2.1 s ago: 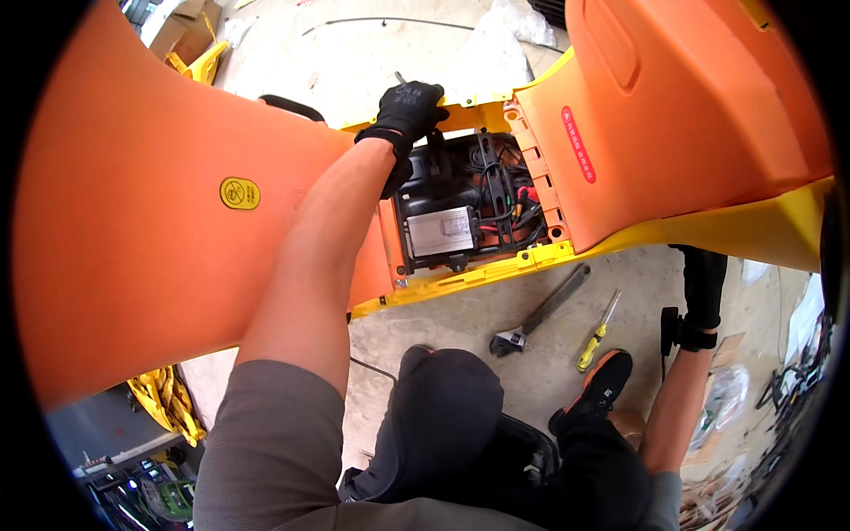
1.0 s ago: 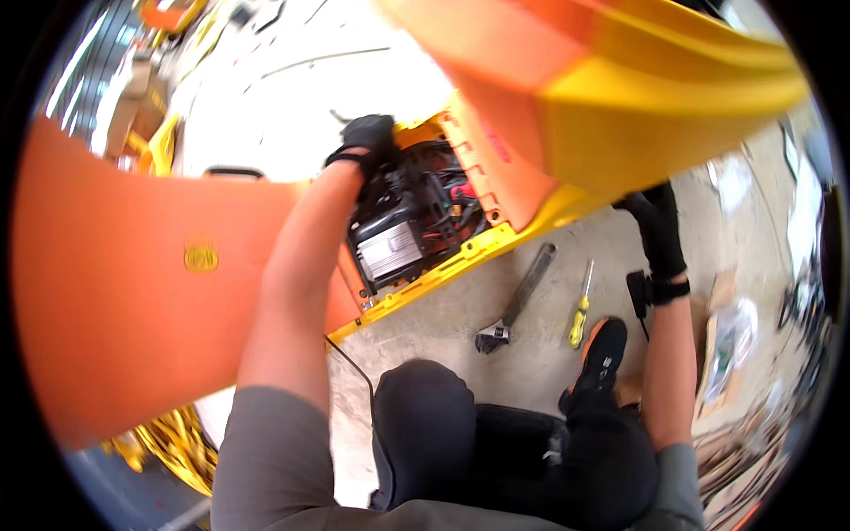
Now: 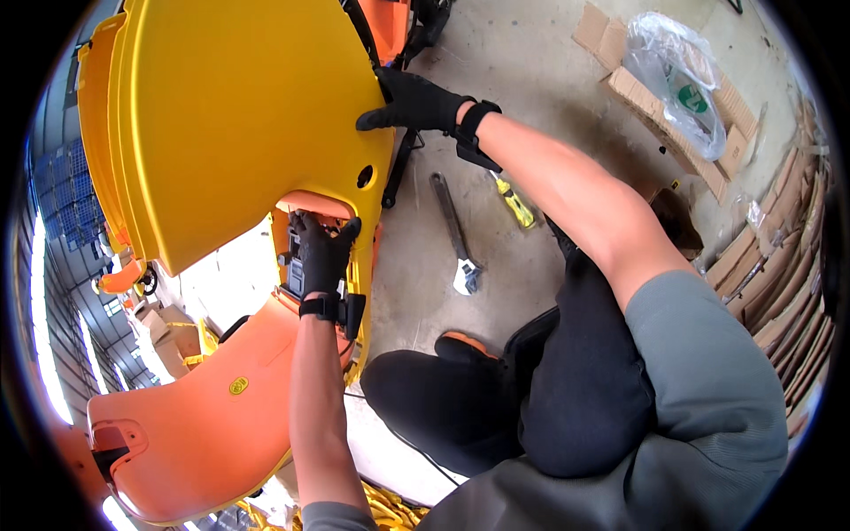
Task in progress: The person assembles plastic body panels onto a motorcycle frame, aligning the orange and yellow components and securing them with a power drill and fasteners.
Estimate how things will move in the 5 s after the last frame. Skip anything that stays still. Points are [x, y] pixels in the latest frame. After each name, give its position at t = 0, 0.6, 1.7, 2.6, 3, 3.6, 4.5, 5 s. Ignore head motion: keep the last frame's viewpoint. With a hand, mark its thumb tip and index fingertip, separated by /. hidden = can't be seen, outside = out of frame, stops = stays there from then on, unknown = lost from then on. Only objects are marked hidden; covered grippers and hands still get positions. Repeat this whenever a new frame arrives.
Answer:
yellow and orange rear body shell: [246, 119] [236, 124] [229, 141] [250, 135] [248, 134] [249, 151] [259, 148] [253, 160]
left hand: [356, 224]/[308, 204] [348, 228]/[302, 211] [361, 232]/[308, 208] [322, 225]/[342, 223] [360, 242]/[359, 234] [341, 234]/[338, 224] [160, 242]/[147, 229] [184, 273]/[191, 263]
right hand: [358, 125]/[356, 85] [339, 131]/[347, 96] [363, 137]/[345, 104] [361, 142]/[351, 106] [364, 140]/[358, 106] [387, 147]/[377, 109] [403, 137]/[389, 115] [628, 97]/[628, 99]

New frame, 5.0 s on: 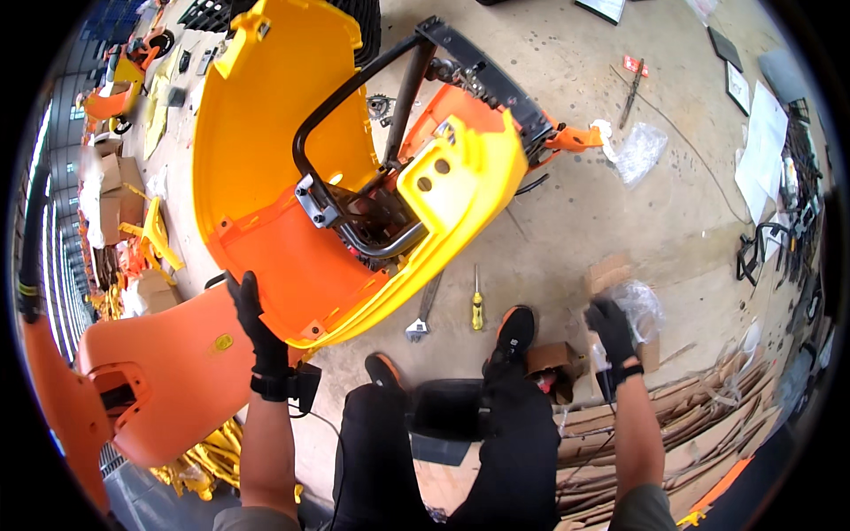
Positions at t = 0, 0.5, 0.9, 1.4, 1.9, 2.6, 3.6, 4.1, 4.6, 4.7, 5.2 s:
yellow and orange rear body shell: [339, 206] [339, 219] [364, 244] [377, 228] [340, 189] [354, 209] [334, 154] [339, 152] [321, 153] [307, 153] [314, 154]
left hand: [245, 276]/[240, 252] [260, 282]/[283, 276] [298, 307]/[303, 303] [308, 310]/[312, 322] [301, 301]/[314, 315] [388, 272]/[395, 281] [343, 235]/[359, 242] [338, 225]/[351, 232] [281, 187]/[305, 190] [277, 164]/[295, 172] [329, 70]/[332, 80]
right hand: [591, 309]/[591, 308] [625, 418]/[622, 427] [692, 295]/[686, 299] outside [355, 70]/[385, 95] [352, 101]/[393, 98] [358, 71]/[382, 75] [352, 68]/[374, 71] [360, 82]/[388, 90] [356, 80]/[383, 92] [363, 140]/[385, 133]

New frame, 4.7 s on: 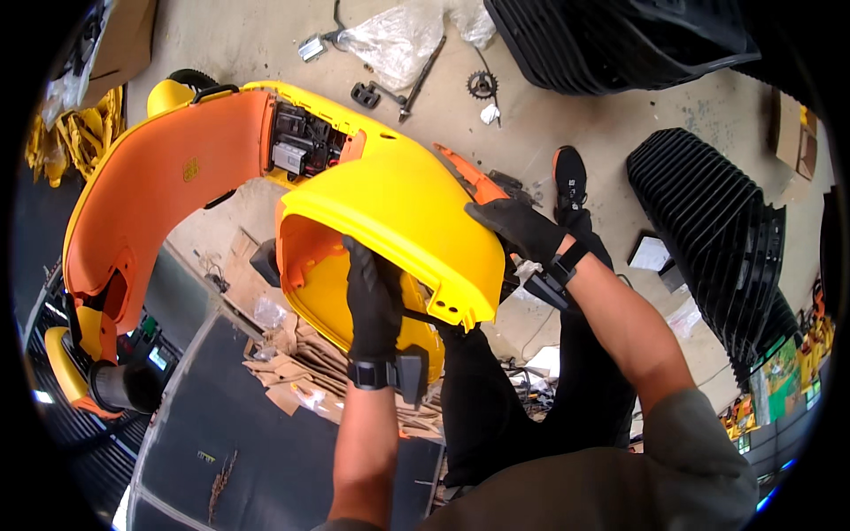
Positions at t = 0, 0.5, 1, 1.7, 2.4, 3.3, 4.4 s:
yellow and orange rear body shell: [388, 228] [390, 235] [395, 229] [405, 227] [405, 230] [385, 266] [377, 289]
left hand: [365, 249]/[368, 223] [439, 305]/[440, 280] [452, 319]/[443, 298] [504, 302]/[499, 298] [515, 283]/[503, 268] [358, 312]/[350, 296] [365, 267]/[394, 254]
right hand: [471, 208]/[468, 226] [439, 138]/[452, 158] [414, 137]/[420, 159] [419, 135]/[427, 157] [449, 135]/[459, 131] [419, 223]/[431, 173] [393, 306]/[370, 288]

